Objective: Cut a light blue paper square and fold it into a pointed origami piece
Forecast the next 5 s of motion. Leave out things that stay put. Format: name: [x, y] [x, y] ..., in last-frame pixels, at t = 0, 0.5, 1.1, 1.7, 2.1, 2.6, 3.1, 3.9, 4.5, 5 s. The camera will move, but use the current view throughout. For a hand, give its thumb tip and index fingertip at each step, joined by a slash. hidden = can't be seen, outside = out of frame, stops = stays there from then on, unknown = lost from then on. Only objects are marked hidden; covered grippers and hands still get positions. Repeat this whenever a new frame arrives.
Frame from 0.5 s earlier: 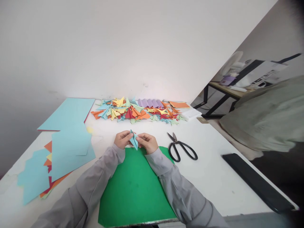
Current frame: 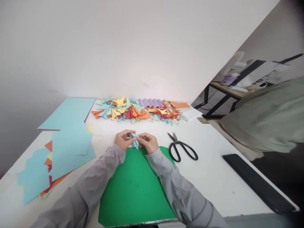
left hand: [136, 139]/[135, 133] [136, 139]/[138, 138] [135, 138]/[139, 136] [135, 139]/[138, 136] [134, 136]/[136, 134] [132, 134]/[134, 133] [131, 133]/[132, 132] [133, 132]/[134, 134] [137, 138]/[136, 136] [137, 137]/[136, 137]

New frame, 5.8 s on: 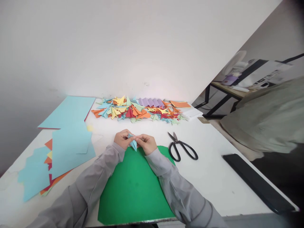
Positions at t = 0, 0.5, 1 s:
left hand: [137, 137]/[136, 138] [135, 133]/[134, 138] [133, 131]/[134, 134]

